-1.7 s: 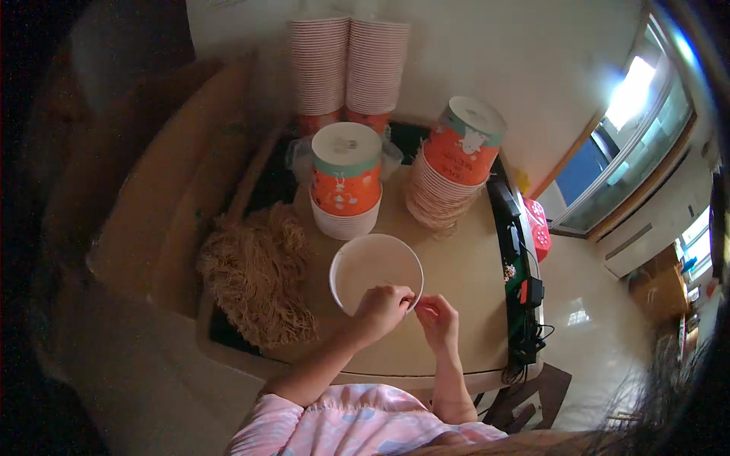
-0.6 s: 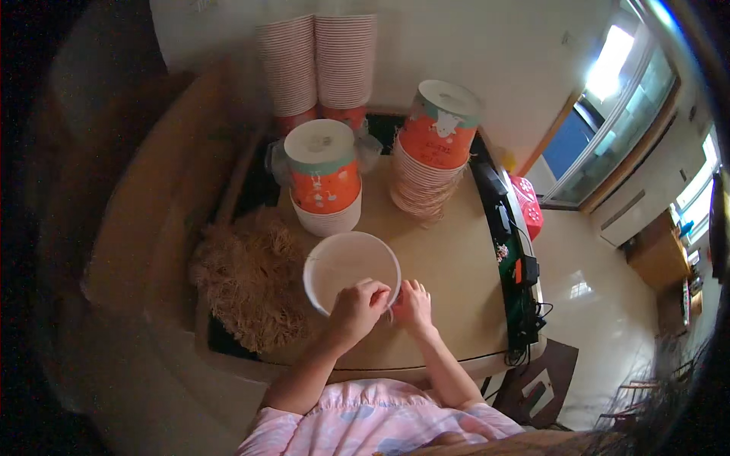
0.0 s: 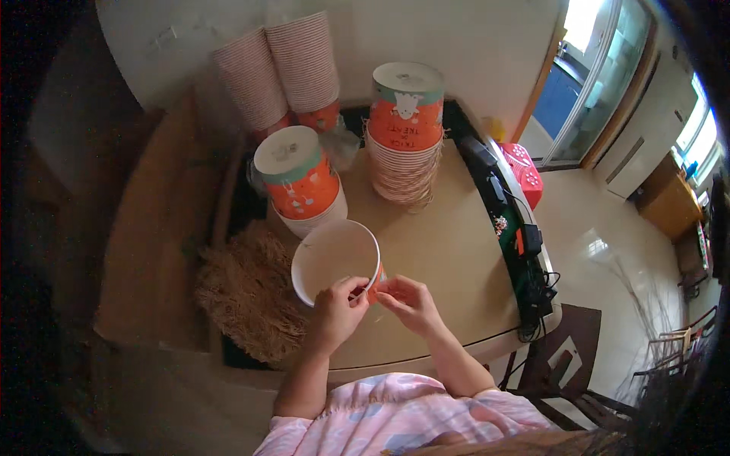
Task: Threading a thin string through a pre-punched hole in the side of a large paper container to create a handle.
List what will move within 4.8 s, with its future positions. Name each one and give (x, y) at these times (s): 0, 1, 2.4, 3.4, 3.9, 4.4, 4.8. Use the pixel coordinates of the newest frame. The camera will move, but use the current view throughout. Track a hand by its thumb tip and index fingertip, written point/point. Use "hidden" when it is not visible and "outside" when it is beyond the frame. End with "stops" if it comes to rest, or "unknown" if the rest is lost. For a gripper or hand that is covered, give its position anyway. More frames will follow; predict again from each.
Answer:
thin tan string: (372, 298) (380, 305) (387, 284) (386, 298) (386, 292) stops
left hand: (365, 294)/(366, 283) (373, 299)/(374, 288) (384, 290)/(383, 287) (378, 292)/(377, 290) (381, 295)/(379, 294) stops
right hand: (381, 296)/(381, 292) (382, 297)/(380, 294) (390, 281)/(391, 280) (408, 292)/(407, 287) (423, 349)/(409, 340) (399, 296)/(395, 285) (398, 288)/(401, 284)

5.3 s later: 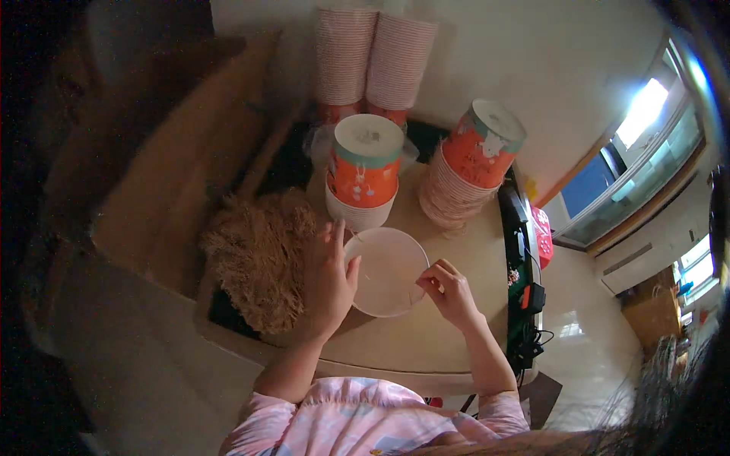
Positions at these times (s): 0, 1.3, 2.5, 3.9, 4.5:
large orange paper bucket with white interior: (386, 271) (385, 268) (385, 268) (369, 274) (368, 274)
left hand: (362, 259)/(358, 243) (403, 302)/(403, 299) (407, 302)/(406, 298) (402, 294)/(399, 290) (402, 292)/(402, 284)
right hand: (423, 284)/(424, 282) (423, 284)/(421, 284) (427, 288)/(429, 285) (408, 298)/(412, 294) (410, 293)/(415, 292)

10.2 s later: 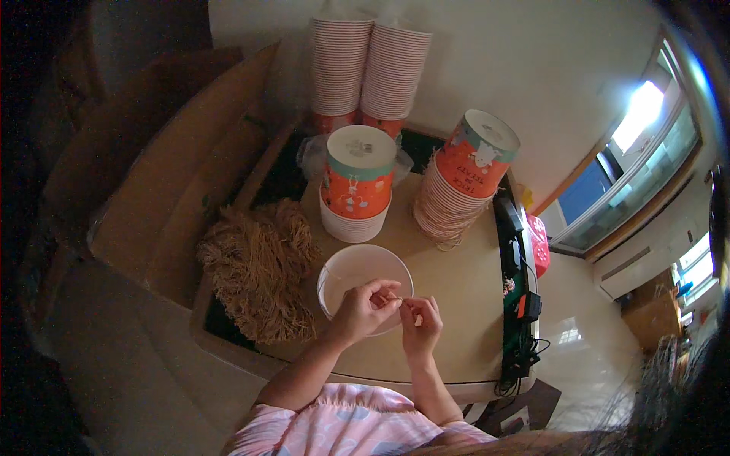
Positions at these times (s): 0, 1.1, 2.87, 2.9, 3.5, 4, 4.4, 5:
large orange paper bucket with white interior: (365, 288) (366, 288) (364, 290) (364, 290) (374, 303) (377, 307) stops
thin tan string: (401, 300) (400, 302) (393, 306) (393, 305) (418, 299) (416, 296) (422, 295) (421, 298)
left hand: (394, 299)/(395, 293) (394, 307)/(396, 299) (391, 302)/(390, 300) (390, 300)/(389, 298) (409, 304)/(408, 306) (403, 282)/(407, 287) (378, 275)/(378, 275) (345, 262)/(346, 263)
right hand: (402, 305)/(405, 303) (401, 308)/(404, 307) (399, 311)/(402, 310) (399, 311)/(402, 310) (417, 303)/(421, 300) (426, 312)/(428, 308) (419, 288)/(417, 274) (402, 276)/(395, 278)

